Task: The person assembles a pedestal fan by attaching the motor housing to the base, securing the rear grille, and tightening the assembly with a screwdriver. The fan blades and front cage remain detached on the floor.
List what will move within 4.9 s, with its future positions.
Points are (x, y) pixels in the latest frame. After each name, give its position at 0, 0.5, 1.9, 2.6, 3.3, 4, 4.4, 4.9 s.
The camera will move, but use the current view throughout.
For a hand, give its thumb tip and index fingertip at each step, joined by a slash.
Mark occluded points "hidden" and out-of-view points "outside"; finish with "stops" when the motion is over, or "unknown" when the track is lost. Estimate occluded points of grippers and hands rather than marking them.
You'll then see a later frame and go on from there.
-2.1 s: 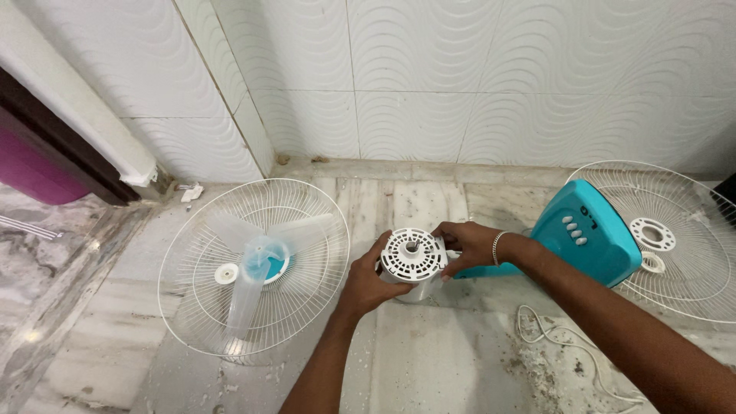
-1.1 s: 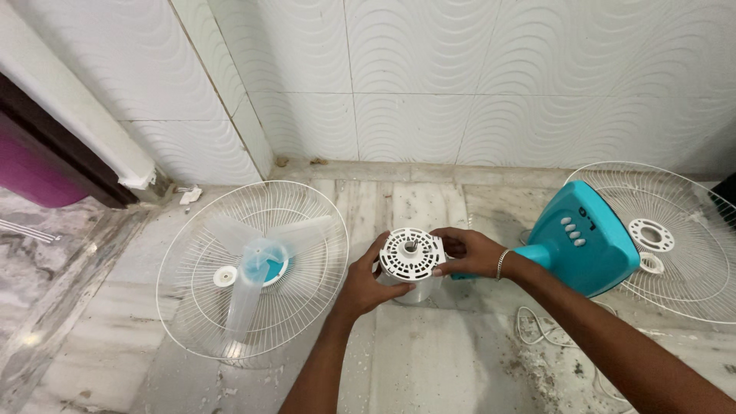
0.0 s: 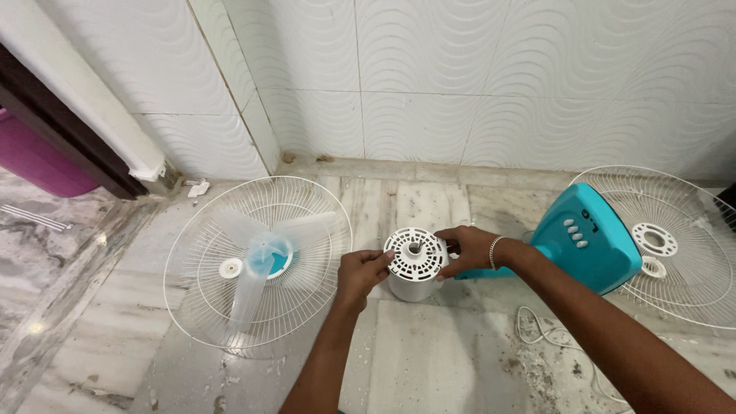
teal fan body with white motor housing: (543, 252) (542, 255) (528, 258) stops
left hand: (392, 252)/(390, 257) (395, 262)/(386, 252) (394, 231)/(403, 234) (402, 231)/(407, 239) (416, 239)/(411, 239) (416, 239)/(411, 241) (406, 231)/(409, 243) (397, 225)/(406, 240)
right hand: (443, 279)/(432, 242) (441, 281)/(436, 244) (437, 273)/(427, 238) (443, 247)/(437, 244) (440, 248)/(433, 251) (441, 247)/(430, 249) (444, 241)/(432, 247) (444, 254)/(442, 245)

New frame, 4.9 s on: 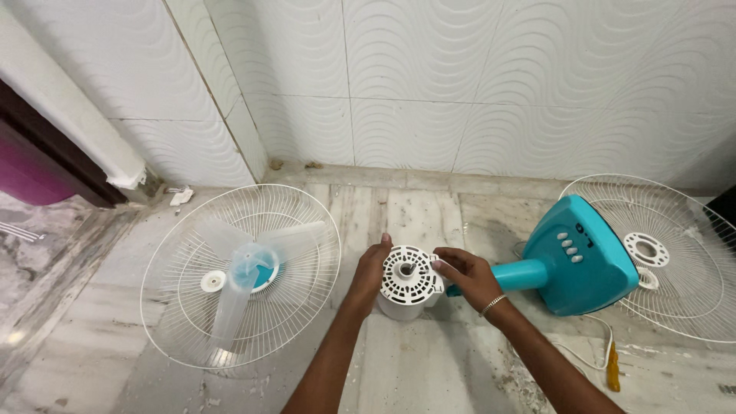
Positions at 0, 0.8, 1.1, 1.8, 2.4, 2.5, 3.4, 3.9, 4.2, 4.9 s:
left hand: (387, 235)/(397, 249) (428, 293)/(391, 252) (395, 273)/(384, 254) (385, 275)/(387, 261) (379, 273)/(386, 264) (379, 273)/(387, 264) (373, 255)/(370, 250) (419, 293)/(374, 252) (420, 297)/(374, 252) (414, 295)/(361, 251)
right hand: (436, 264)/(434, 254) (430, 280)/(427, 257) (431, 278)/(425, 258) (398, 289)/(429, 257) (398, 289)/(428, 259) (397, 287)/(429, 260) (448, 304)/(459, 261) (594, 318)/(585, 294) (681, 281)/(671, 272) (677, 341)/(672, 339)

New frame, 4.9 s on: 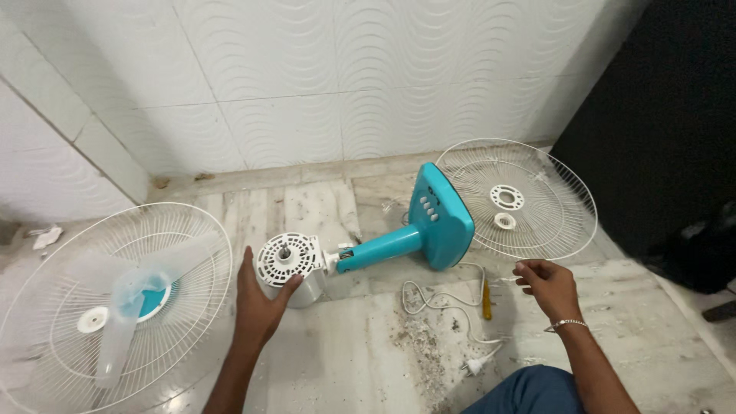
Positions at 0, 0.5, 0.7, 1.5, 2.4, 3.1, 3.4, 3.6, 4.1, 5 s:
left hand: (300, 279)/(245, 249) (298, 279)/(254, 251) (297, 280)/(253, 252) (299, 281)/(255, 253) (296, 279)/(253, 253) (297, 278)/(253, 248) (291, 273)/(252, 245) (287, 271)/(250, 246) (231, 247)/(242, 255) (302, 291)/(270, 238)
right hand: (521, 267)/(520, 267) (576, 297)/(576, 292) (571, 301)/(571, 296) (563, 298)/(567, 294) (564, 299)/(567, 292) (552, 268)/(558, 269) (532, 237)/(535, 231) (494, 235)/(494, 230) (414, 255)/(414, 259) (391, 269)/(390, 268)

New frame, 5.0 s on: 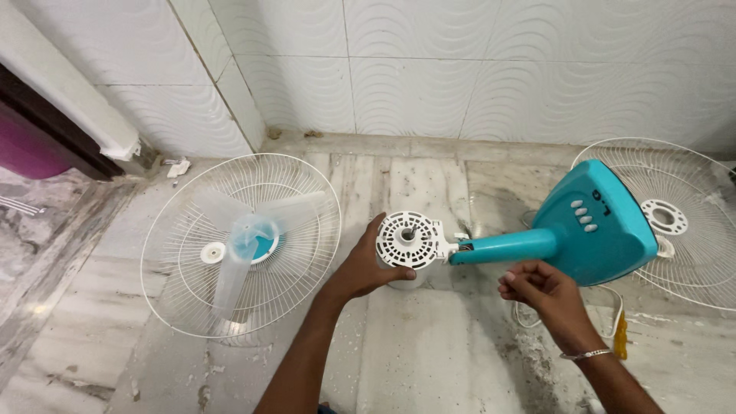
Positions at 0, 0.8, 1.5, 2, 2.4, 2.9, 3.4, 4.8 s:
teal fan body with white motor housing: (515, 245) (516, 248) (517, 249) (520, 248) (517, 251) (517, 232) (479, 198) (455, 218)
left hand: (414, 278)/(382, 214) (420, 273)/(373, 215) (419, 274)/(369, 215) (425, 285)/(373, 218) (428, 279)/(378, 224) (418, 259)/(367, 197) (403, 179)/(377, 91) (428, 185)/(502, 81)
right hand: (514, 276)/(510, 274) (675, 336)/(679, 332) (711, 327)/(717, 330) (614, 240)/(661, 210) (586, 241)/(602, 232) (597, 236)/(620, 221) (542, 230)/(550, 227) (459, 281)/(465, 283)

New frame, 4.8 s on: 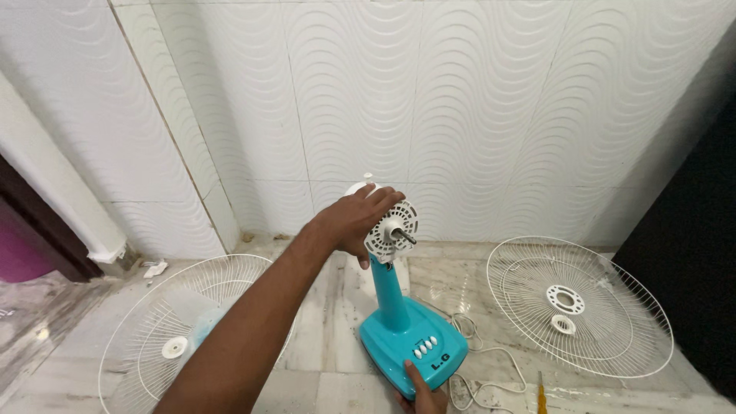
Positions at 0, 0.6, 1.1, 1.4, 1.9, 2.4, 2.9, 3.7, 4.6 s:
teal fan body with white motor housing: (391, 299) (380, 304) (379, 306) (384, 303) (388, 301) (393, 304) (390, 311) (382, 307) (373, 302)
left hand: (360, 269)/(401, 198) (390, 273)/(407, 217) (392, 276)/(405, 221) (394, 274)/(405, 215) (395, 267)/(404, 207) (400, 262)/(405, 207) (405, 267)/(407, 214) (405, 268)/(406, 214) (399, 274)/(404, 214)
right hand: (406, 362)/(415, 367) (363, 377)/(365, 392) (393, 394)/(400, 413) (448, 343)/(442, 354) (468, 335)/(461, 344) (465, 321)/(457, 327) (488, 278)/(476, 283) (462, 285)/(454, 289) (399, 279)/(405, 239)

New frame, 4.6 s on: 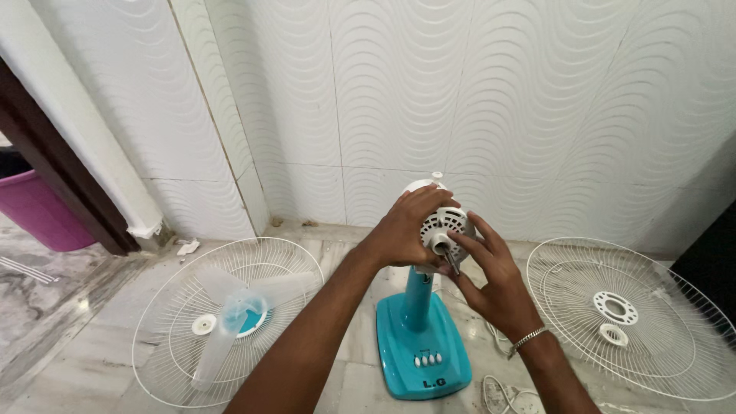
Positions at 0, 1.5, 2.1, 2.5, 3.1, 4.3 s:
left hand: (447, 269)/(457, 205) (438, 256)/(436, 202) (437, 253)/(441, 199) stops
right hand: (449, 275)/(459, 232) (438, 264)/(447, 249) (436, 266)/(441, 249) stops

